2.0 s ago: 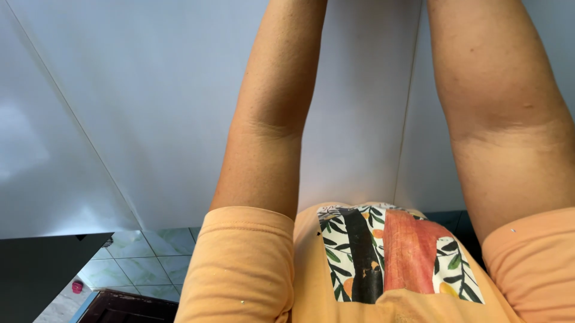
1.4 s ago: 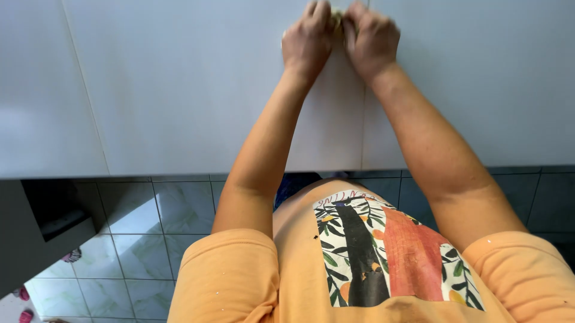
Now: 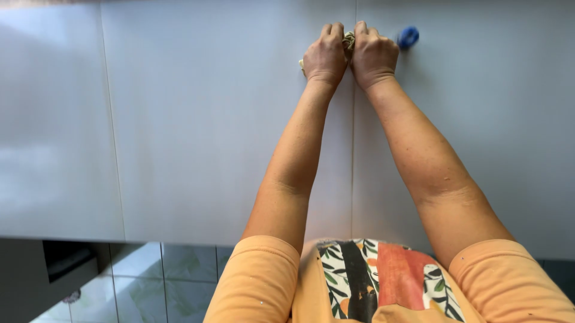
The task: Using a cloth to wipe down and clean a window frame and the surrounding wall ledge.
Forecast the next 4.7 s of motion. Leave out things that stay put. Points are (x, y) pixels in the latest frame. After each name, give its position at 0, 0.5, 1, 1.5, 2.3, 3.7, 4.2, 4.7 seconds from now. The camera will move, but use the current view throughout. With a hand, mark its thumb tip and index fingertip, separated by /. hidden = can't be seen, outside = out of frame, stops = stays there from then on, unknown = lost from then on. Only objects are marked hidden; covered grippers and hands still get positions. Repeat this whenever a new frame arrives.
yellow cloth: (348, 41) (343, 46) (296, 189) (309, 74) (325, 49) (302, 3) (308, 123) (316, 156)
left hand: (341, 42)/(340, 35) (341, 44)/(334, 41) (292, 191)/(287, 187) (299, 75)/(297, 74) (313, 51)/(314, 50) (290, 9)/(291, 2) (297, 124)/(297, 124) (312, 157)/(307, 155)
right hand: (363, 35)/(362, 35) (357, 40)/(357, 40) (306, 182)/(306, 177) (315, 67)/(319, 67) (330, 41)/(330, 38) outside (316, 118)/(317, 114) (323, 152)/(325, 149)

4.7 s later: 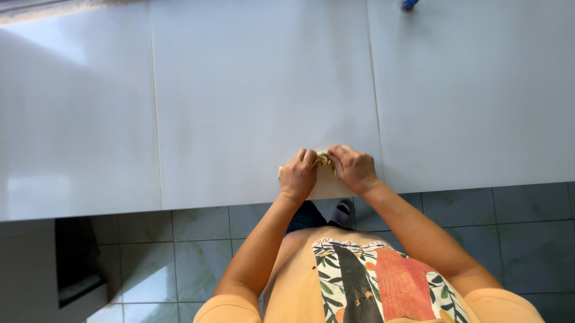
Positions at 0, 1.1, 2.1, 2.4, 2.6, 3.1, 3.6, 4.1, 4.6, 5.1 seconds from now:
yellow cloth: (323, 160) (350, 44) (352, 139) (349, 100) (350, 75) (343, 64) (337, 131) (333, 152) (374, 82) (382, 14)
left hand: (318, 161)/(313, 159) (339, 49)/(339, 44) (345, 140)/(341, 138) (343, 101)/(338, 100) (344, 76)/(339, 76) (337, 67)/(334, 67) (331, 134)/(327, 133) (328, 157)/(323, 155) (368, 87)/(369, 83) (380, 33)/(380, 30)
right hand: (329, 154)/(330, 152) (356, 36)/(358, 35) (358, 131)/(361, 130) (357, 91)/(359, 92) (360, 71)/(359, 71) (356, 60)/(353, 55) (348, 129)/(347, 126) (350, 152)/(344, 147) (381, 75)/(380, 75) (389, 9)/(387, 8)

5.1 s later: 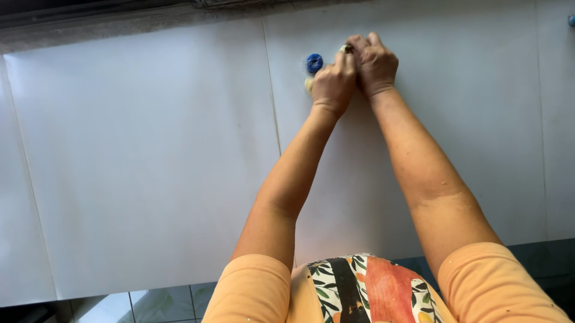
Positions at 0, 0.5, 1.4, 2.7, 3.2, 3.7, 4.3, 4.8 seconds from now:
yellow cloth: (347, 49) (319, 190) (322, 139) (274, 22) (385, 41) (250, 166) (410, 51) outside
left hand: (345, 69)/(345, 66) (311, 192)/(310, 191) (316, 142)/(313, 142) (261, 15)/(263, 14) (363, 50)/(369, 42) (248, 175)/(248, 172) (383, 69)/(397, 55) outside
right hand: (354, 45)/(352, 44) (333, 190)/(329, 184) (333, 132)/(334, 132) (292, 14)/(284, 10) (393, 33)/(393, 32) (267, 155)/(261, 153) (426, 46)/(426, 40) outside

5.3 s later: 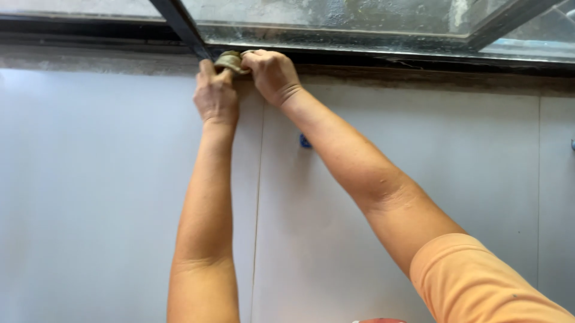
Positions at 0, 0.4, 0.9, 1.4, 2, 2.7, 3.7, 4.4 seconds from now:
yellow cloth: (230, 63) (329, 51) (383, 60) (438, 68) (435, 205) outside (345, 276) (375, 165)
left hand: (227, 78)/(234, 74) (326, 63)/(328, 63) (378, 72)/(379, 69) (424, 81)/(424, 78) (407, 224)/(417, 215) outside/(323, 317) (311, 274)/(309, 246) (360, 186)/(369, 163)
right hand: (254, 64)/(249, 66) (337, 62)/(338, 62) (390, 71)/(390, 70) (452, 73)/(446, 72) (450, 209)/(446, 209) outside/(397, 312) (389, 283)/(395, 268) (381, 184)/(391, 154)

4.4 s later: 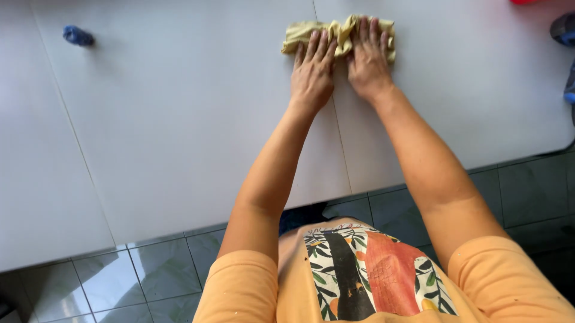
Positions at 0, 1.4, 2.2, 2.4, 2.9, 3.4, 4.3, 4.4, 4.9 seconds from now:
yellow cloth: (340, 38) (277, 145) outside outside (356, 126) (315, 76) (380, 23) (383, 40) (342, 132)
left hand: (329, 62)/(333, 36) (271, 164)/(267, 147) outside (284, 11)/(289, 3) (343, 165)/(349, 145) (299, 92)/(306, 69) (355, 55)/(367, 33) (357, 75)/(370, 53) (313, 163)/(322, 140)
right hand: (349, 58)/(353, 23) (299, 156)/(285, 143) outside (331, 9)/outside (383, 141)/(370, 129) (341, 90)/(326, 78) (406, 33)/(395, 25) (409, 48)/(398, 43) (367, 143)/(357, 138)

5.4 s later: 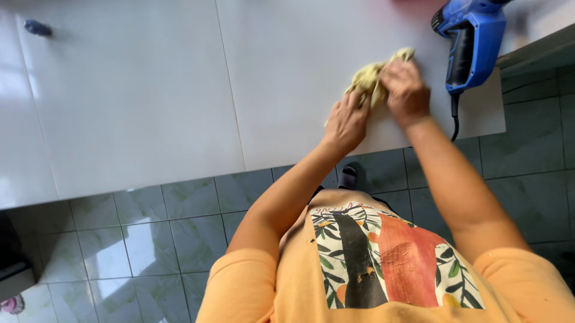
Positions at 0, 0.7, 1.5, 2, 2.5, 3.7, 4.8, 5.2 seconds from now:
yellow cloth: (372, 81) (385, 116) outside (318, 13) (283, 141) (319, 81) (304, 28) outside
left hand: (360, 117)/(370, 93) (364, 146)/(381, 125) (299, 15)/outside (298, 44)/(302, 13) (273, 167)/(268, 144) (304, 104)/(310, 89) (294, 52)/(296, 28) outside
right hand: (393, 77)/(382, 76) (406, 131)/(399, 124) outside (330, 31)/(323, 25) (301, 154)/(290, 145) (336, 92)/(325, 83) (324, 38)/(312, 36) unknown

